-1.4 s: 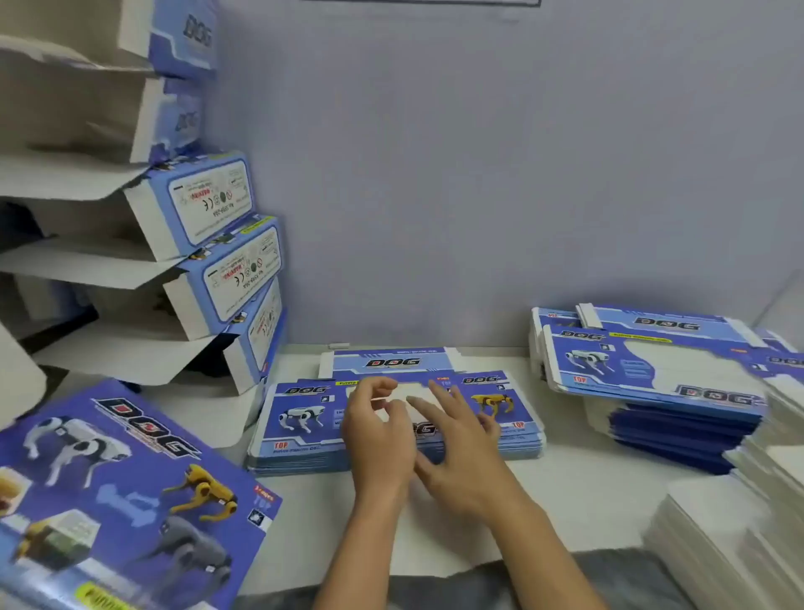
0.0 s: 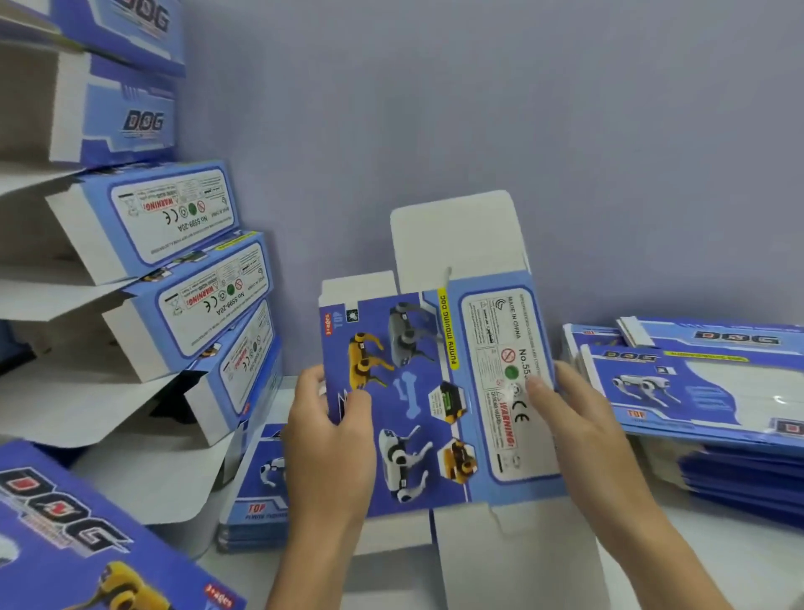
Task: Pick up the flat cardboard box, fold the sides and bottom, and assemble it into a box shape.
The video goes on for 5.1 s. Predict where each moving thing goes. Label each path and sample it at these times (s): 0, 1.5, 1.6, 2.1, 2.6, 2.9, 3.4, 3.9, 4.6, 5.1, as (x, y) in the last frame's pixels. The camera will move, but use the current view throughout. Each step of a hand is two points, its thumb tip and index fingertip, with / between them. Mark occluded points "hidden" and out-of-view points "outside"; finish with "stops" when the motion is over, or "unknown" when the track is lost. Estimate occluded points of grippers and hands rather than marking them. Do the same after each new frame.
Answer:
blue robot dog cardboard box: (433, 396) (452, 393) (443, 393) (446, 402) (446, 400) (449, 408) (448, 417) (443, 425) (437, 440) (435, 430)
left hand: (357, 379)/(360, 375) (411, 346)/(406, 340) (401, 344)/(392, 336) (416, 358)/(396, 321) (411, 305)/(376, 254) (409, 304)/(406, 287) (363, 294)/(402, 295) (363, 298)/(418, 311) (375, 318)/(395, 334) (358, 307)/(377, 340)
right hand: (528, 372)/(511, 375) (508, 400)/(486, 384) (498, 383)/(493, 351) (475, 341)/(490, 299) (475, 329)/(479, 264) (484, 306)/(479, 255) (466, 300)/(448, 310) (486, 285)/(453, 326) (487, 315)/(445, 317) (499, 312)/(467, 338)

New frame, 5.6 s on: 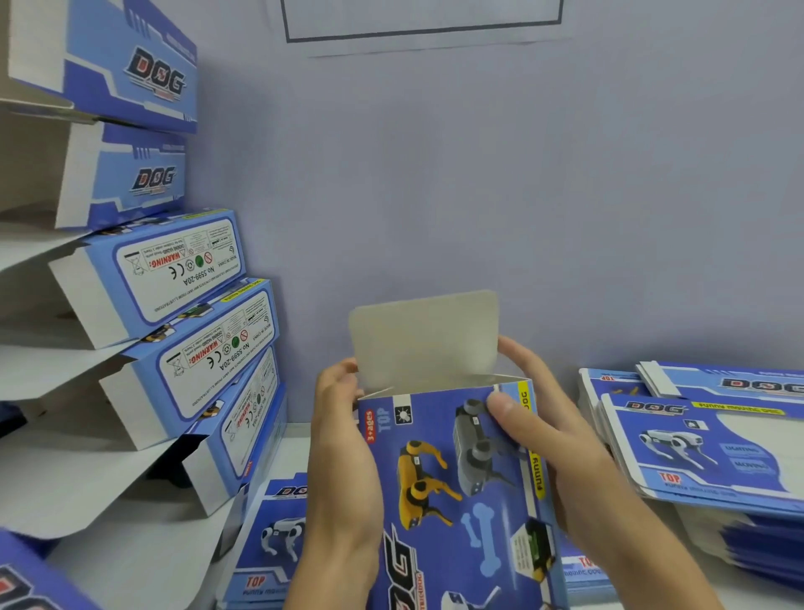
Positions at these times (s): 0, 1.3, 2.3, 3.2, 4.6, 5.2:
blue robot dog cardboard box: (462, 506) (433, 539) (432, 539) (470, 476) (449, 492) (446, 489)
left hand: (351, 367)/(390, 366) (382, 448)/(388, 410) (387, 438)/(393, 417) (406, 363)/(416, 351) (362, 374)/(395, 390) (352, 352)/(391, 381)
right hand: (474, 392)/(467, 344) (480, 430)/(464, 409) (463, 440)/(455, 420) (484, 370)/(496, 341) (495, 359)/(485, 388) (510, 368)/(505, 388)

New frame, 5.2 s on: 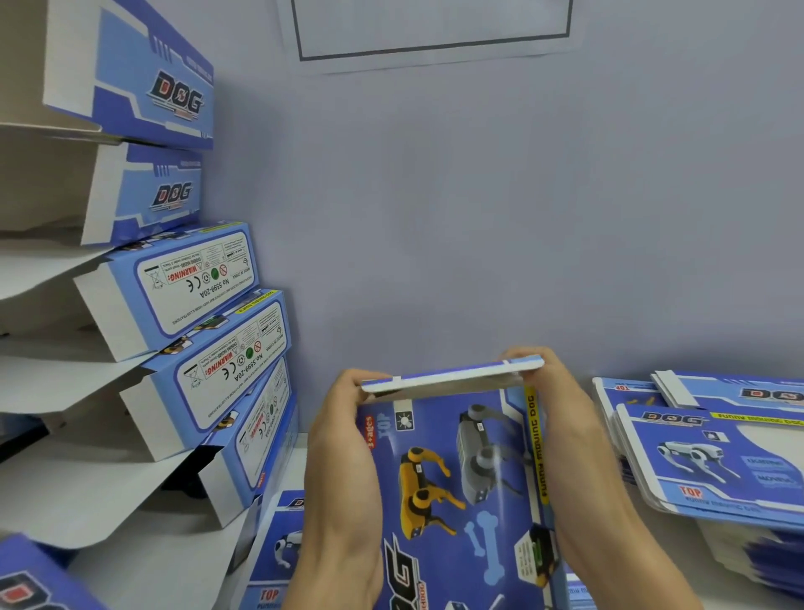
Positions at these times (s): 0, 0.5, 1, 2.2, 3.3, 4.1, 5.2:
blue robot dog cardboard box: (462, 503) (464, 500) (468, 501) (464, 506) (472, 500) (468, 499) (355, 412)
left hand: (367, 364)/(405, 394) (417, 377)/(415, 372) (408, 372)/(412, 362) (386, 370)/(406, 386) (429, 389)/(425, 379) (444, 403)/(430, 379) (233, 389)/(229, 415)
right hand: (525, 380)/(520, 400) (484, 350)/(489, 345) (502, 377)/(502, 381) (509, 373)/(488, 386) (520, 386)/(506, 387) (506, 382)/(497, 360) (357, 483)/(388, 524)

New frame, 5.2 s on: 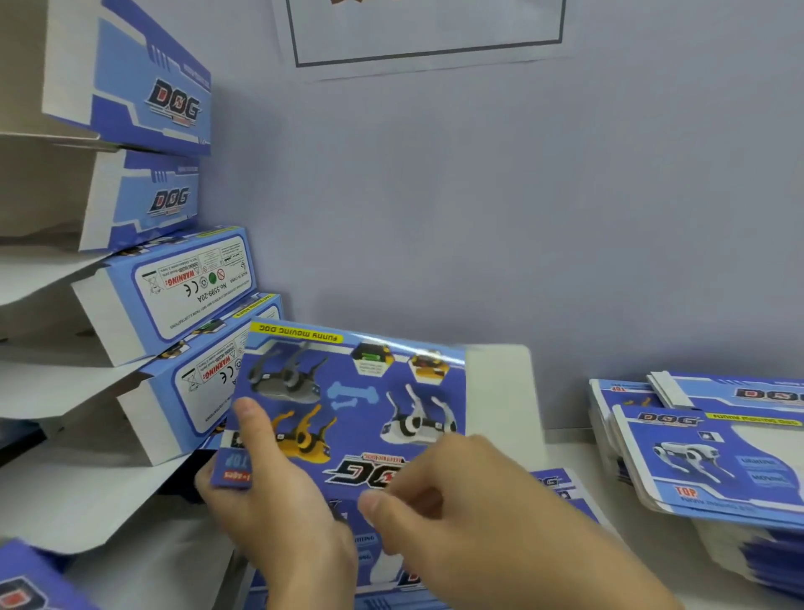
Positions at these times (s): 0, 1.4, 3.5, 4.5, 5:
blue robot dog cardboard box: (352, 415) (469, 487) (495, 515) (492, 501) (511, 502)
left hand: (230, 393)/(227, 419) (394, 390)/(377, 343) (391, 388)/(403, 362) (377, 370)/(400, 341) (391, 392)/(382, 394)
right hand: (353, 486)/(384, 526) (476, 423)/(525, 328) (569, 360)/(535, 349) (539, 374)/(533, 320) (493, 394)/(500, 445)

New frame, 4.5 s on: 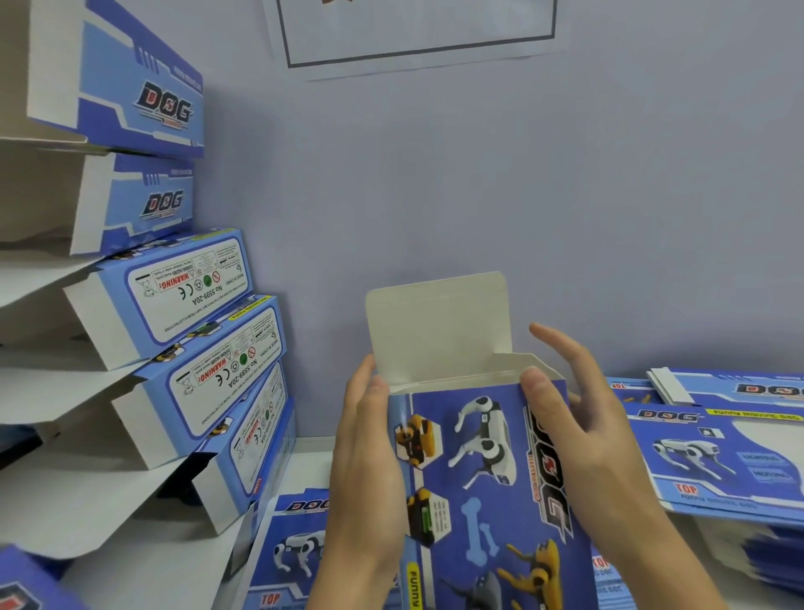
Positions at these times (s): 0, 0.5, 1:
blue robot dog cardboard box: (487, 501) (507, 501) (527, 535)
left hand: (372, 370)/(394, 341) (386, 392)/(378, 395) (417, 449)/(409, 439)
right hand: (533, 372)/(527, 317) (488, 393)/(496, 444) (507, 421)/(498, 414)

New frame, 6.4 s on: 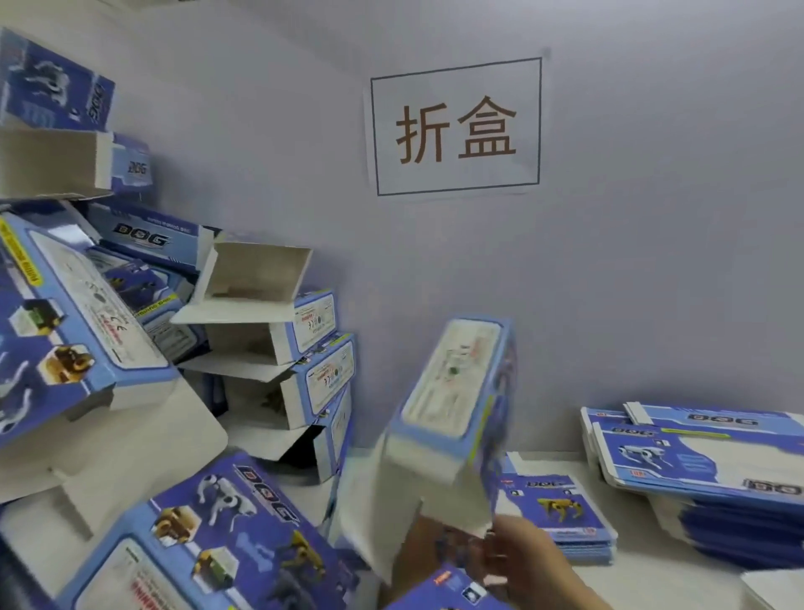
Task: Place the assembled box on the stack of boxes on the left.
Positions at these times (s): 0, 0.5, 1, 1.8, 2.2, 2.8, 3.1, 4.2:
blue robot dog cardboard box: (446, 594) (446, 594) (467, 424) (662, 394) (607, 402) (557, 403) (517, 403) hidden
blue robot dog cardboard box: (446, 421) (446, 421) (466, 406) (503, 378) (356, 180) (206, 202) stops

